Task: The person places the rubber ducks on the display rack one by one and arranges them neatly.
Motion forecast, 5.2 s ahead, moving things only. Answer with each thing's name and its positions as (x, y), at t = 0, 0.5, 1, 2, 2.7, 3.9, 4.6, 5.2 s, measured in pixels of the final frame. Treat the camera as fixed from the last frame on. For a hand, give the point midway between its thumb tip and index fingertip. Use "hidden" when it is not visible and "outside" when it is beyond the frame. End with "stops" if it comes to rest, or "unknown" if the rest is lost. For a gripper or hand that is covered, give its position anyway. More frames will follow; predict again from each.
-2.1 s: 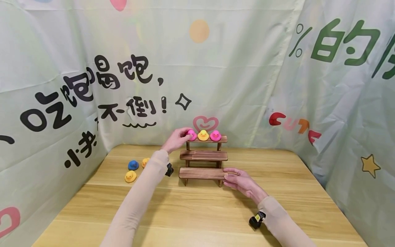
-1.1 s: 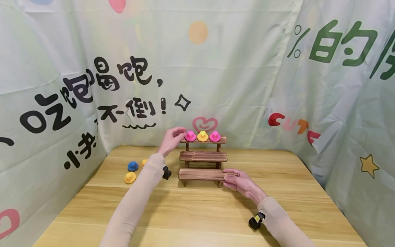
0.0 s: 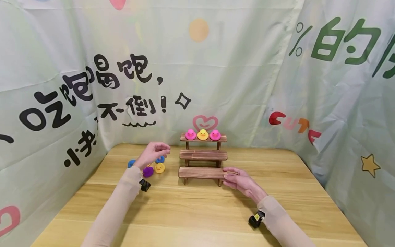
yellow rubber duck: (160, 167) (160, 167) (160, 167) (160, 167) (165, 156) (184, 154) (197, 154) (205, 154)
left hand: (173, 150) (166, 160) (163, 165) (164, 167) (169, 155) (186, 154) (201, 152) (209, 153)

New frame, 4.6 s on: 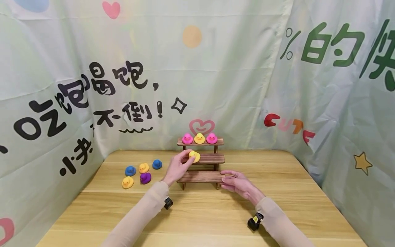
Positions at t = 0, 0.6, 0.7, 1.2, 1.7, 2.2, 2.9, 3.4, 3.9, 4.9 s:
yellow rubber duck: (194, 157) (202, 158) (203, 157) (209, 156) (211, 155) stops
left hand: (198, 155) (206, 156) (206, 155) (212, 155) (216, 154) (217, 154) (217, 154) (217, 154) (217, 154) (197, 157)

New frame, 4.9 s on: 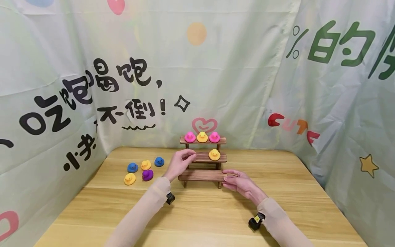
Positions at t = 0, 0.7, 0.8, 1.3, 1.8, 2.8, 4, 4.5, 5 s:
purple rubber duck: (147, 175) (147, 175) (147, 175) (147, 175) (147, 175) (147, 175) (151, 177) (152, 175) (157, 172)
left hand: (200, 155) (187, 156) (184, 157) (175, 161) (166, 165) (151, 175) (155, 179) (157, 177) (161, 173)

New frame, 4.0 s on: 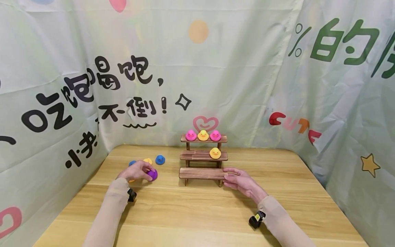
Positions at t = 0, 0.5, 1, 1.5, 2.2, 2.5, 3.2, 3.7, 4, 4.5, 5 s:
purple rubber duck: (152, 175) (153, 173) (158, 171) (163, 163) (170, 155) (175, 154) (186, 156) (189, 156) (193, 155) (199, 154) (201, 153)
left hand: (156, 177) (158, 175) (162, 171) (167, 162) (174, 153) (179, 152) (189, 154) (193, 153) (197, 153) (203, 152) (207, 152)

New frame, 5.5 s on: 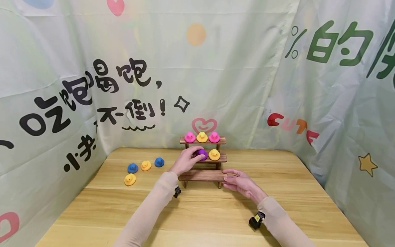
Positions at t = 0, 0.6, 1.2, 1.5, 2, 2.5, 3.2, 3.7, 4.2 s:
left hand: (208, 153) (207, 153) (208, 153) (207, 152) (202, 150) (192, 149) (174, 158) (158, 163) (146, 168)

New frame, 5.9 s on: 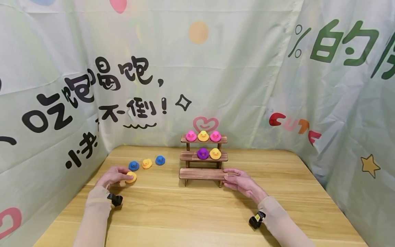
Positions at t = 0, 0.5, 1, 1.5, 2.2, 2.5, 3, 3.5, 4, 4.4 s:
yellow rubber duck: (131, 177) (139, 173) (149, 167) (153, 161) (165, 158) (169, 157) (173, 155) (181, 154) (185, 154) (187, 154)
left hand: (134, 177) (143, 172) (152, 166) (156, 159) (169, 156) (172, 155) (176, 153) (184, 152) (188, 152) (192, 152)

